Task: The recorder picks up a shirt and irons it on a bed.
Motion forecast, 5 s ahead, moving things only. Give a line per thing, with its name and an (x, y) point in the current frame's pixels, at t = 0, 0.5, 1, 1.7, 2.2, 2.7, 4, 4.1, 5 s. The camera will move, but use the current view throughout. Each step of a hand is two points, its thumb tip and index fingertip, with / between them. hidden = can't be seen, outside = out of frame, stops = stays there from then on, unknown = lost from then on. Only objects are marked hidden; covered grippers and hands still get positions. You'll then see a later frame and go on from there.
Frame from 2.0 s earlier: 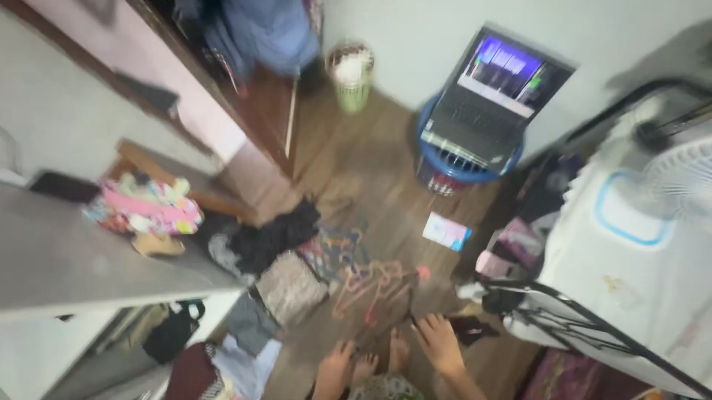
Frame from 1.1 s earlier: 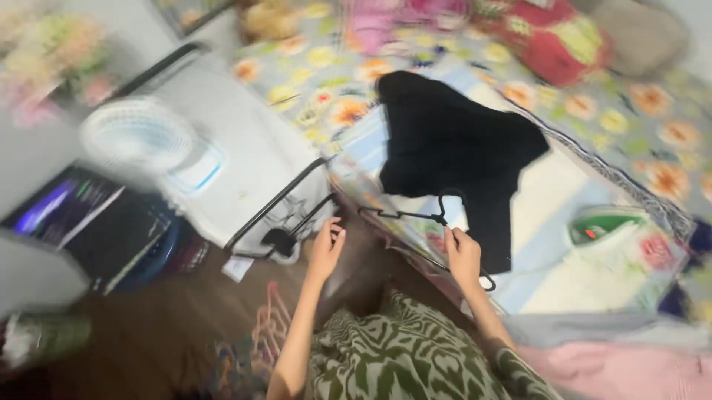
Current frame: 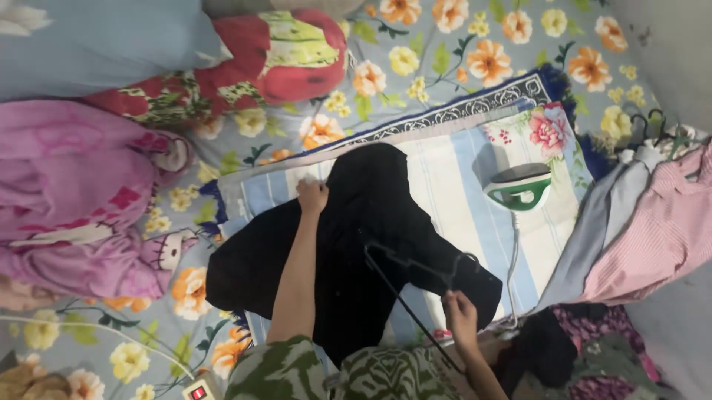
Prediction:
black button-up shirt: (354, 250) (351, 255) (360, 294) (406, 364) (416, 390) outside outside outside outside
black plastic hanger: (434, 289) (418, 263) (399, 243) (435, 275) (455, 293) (444, 301) (395, 335) (396, 356) outside
left hand: (326, 184)/(317, 184) (350, 176)/(345, 171) (352, 198)/(353, 186) (371, 283)/(350, 203) (378, 305)/(359, 293) (370, 377)/(354, 373) outside outside outside
right hand: (450, 292)/(442, 303) (434, 264)/(427, 275) (408, 239)/(406, 249) (452, 273)/(449, 274) (478, 291)/(472, 300) (465, 300)/(455, 308) (362, 348)/(350, 331) (345, 324)/(344, 311) (385, 253)/(405, 245)

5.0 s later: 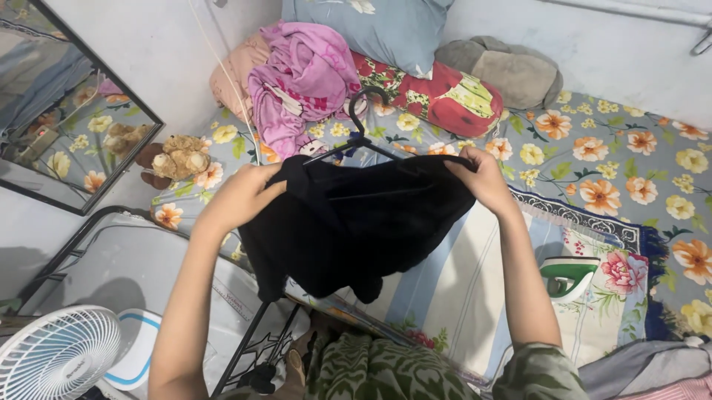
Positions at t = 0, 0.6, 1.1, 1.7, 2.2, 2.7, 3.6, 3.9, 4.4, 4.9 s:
black button-up shirt: (356, 222) (364, 204) (348, 193) (369, 208) (359, 210) (381, 217) (385, 249) (398, 257) (425, 245) (437, 228)
black plastic hanger: (360, 158) (368, 150) (364, 155) (375, 159) (385, 166) (380, 170) (399, 209) (400, 221) (433, 191) (431, 174)
left hand: (286, 188)/(281, 180) (291, 186)/(289, 161) (284, 196)/(284, 166) (301, 198)/(299, 174) (299, 196)/(300, 172) (334, 175)/(327, 165) (386, 211)/(385, 218) (381, 225)/(378, 225) (351, 205)/(347, 197) (395, 226)/(382, 239)
right hand: (448, 164)/(461, 172) (427, 198)/(447, 190) (450, 164)/(452, 150) (459, 178)/(465, 152) (430, 183)/(434, 164) (447, 191)/(458, 178) (456, 240)/(461, 228) (458, 241)/(465, 233) (498, 214)/(510, 208) (488, 198)/(503, 194)

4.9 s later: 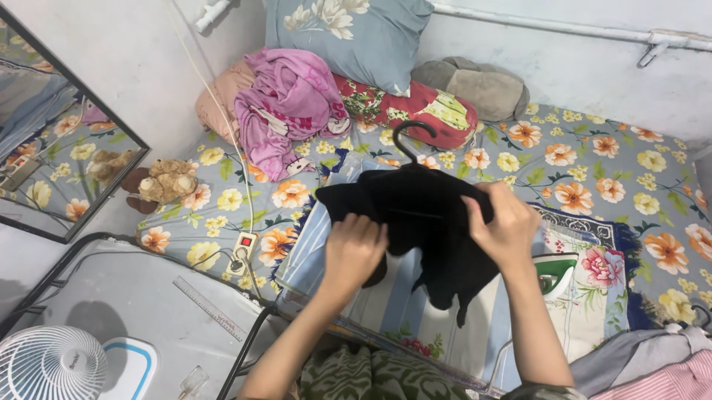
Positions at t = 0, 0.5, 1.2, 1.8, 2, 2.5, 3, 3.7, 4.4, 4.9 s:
black button-up shirt: (423, 228) (425, 230) (426, 265) (450, 309) (424, 263) (411, 280) (413, 292) (413, 292) (412, 290) (413, 278)
black plastic hanger: (414, 180) (433, 188) (449, 208) (542, 273) (469, 180) (401, 227) stops
left hand: (383, 229)/(372, 242) (328, 201)/(324, 187) (340, 250)/(326, 223) (307, 360)/(299, 338) (307, 358)/(304, 351) (352, 343)/(344, 325) (366, 338)/(363, 332) (399, 357)/(386, 366) (378, 269)/(370, 272) (388, 257)/(382, 255)
right hand: (467, 196)/(480, 191) (494, 205)/(504, 197) (510, 227)/(527, 215) (584, 287)/(608, 279) (522, 208)/(536, 201) (413, 299)/(421, 289) (448, 352)/(472, 351) (453, 301)/(458, 296) (440, 267)/(446, 266) (428, 255)/(431, 246)

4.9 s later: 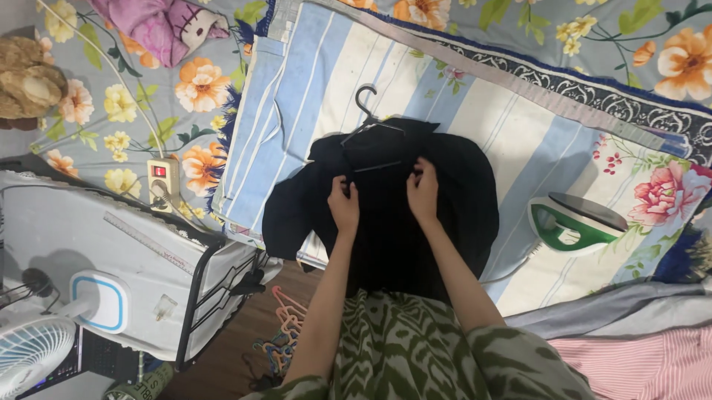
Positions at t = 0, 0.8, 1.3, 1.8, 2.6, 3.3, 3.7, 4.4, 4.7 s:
left hand: (352, 182)/(345, 178) (355, 186)/(351, 184) (355, 187)/(349, 186) (357, 188)/(339, 173) (369, 175)/(358, 161) (378, 175)/(365, 161) (381, 173)/(366, 159) (375, 181)/(369, 160) (377, 174)/(367, 171)
right hand: (409, 174)/(416, 159) (400, 182)/(398, 173) (399, 155)/(383, 139) (413, 172)/(405, 151) (395, 163)/(392, 149) (383, 175)/(383, 167) stops

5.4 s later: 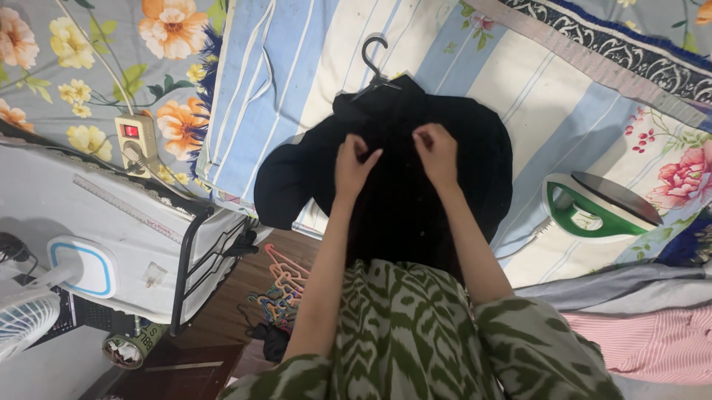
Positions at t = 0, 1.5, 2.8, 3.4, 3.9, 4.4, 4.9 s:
black button-up shirt: (392, 178) (394, 178) (392, 175) (393, 177) (401, 180) (407, 183) (405, 186)
left hand: (380, 151)/(361, 146) (390, 177)/(382, 173) (384, 178)/(381, 171) (386, 181)/(378, 164) (375, 178)/(373, 174) (377, 178)/(375, 174) (381, 181)/(380, 175)
right hand: (412, 136)/(416, 133) (395, 177)/(397, 171) (391, 180)/(393, 175) (390, 179)/(392, 175) (392, 182)/(391, 176) stops

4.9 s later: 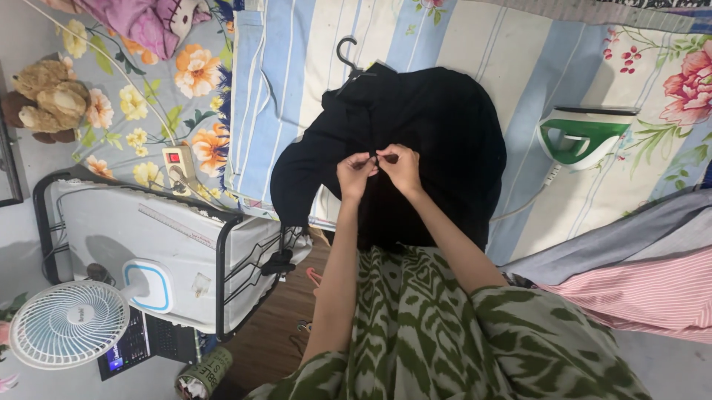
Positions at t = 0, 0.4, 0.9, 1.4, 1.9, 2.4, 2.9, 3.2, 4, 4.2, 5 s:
black button-up shirt: (395, 156) (394, 156) (396, 155) (392, 158) (388, 161) (377, 158) (385, 183) (361, 236) outside outside outside
black plastic hanger: (358, 82) (358, 82) (358, 82) (358, 82) (358, 82) (355, 80) (352, 121) (337, 170) outside outside outside
left hand: (374, 157)/(373, 153) (374, 156)/(373, 154) (374, 156)/(377, 152) (380, 159)/(380, 155) (377, 163)/(378, 162) (326, 122)/(309, 110) (318, 149)/(310, 132) (280, 202)/(274, 190) outside outside outside
right hand: (379, 155)/(378, 150) (380, 155)/(379, 151) (383, 155)/(381, 151) (380, 153)/(384, 151) (378, 156)/(382, 153) (406, 97)/(410, 73) (419, 126)/(426, 113) (418, 234)/(427, 222) outside outside outside

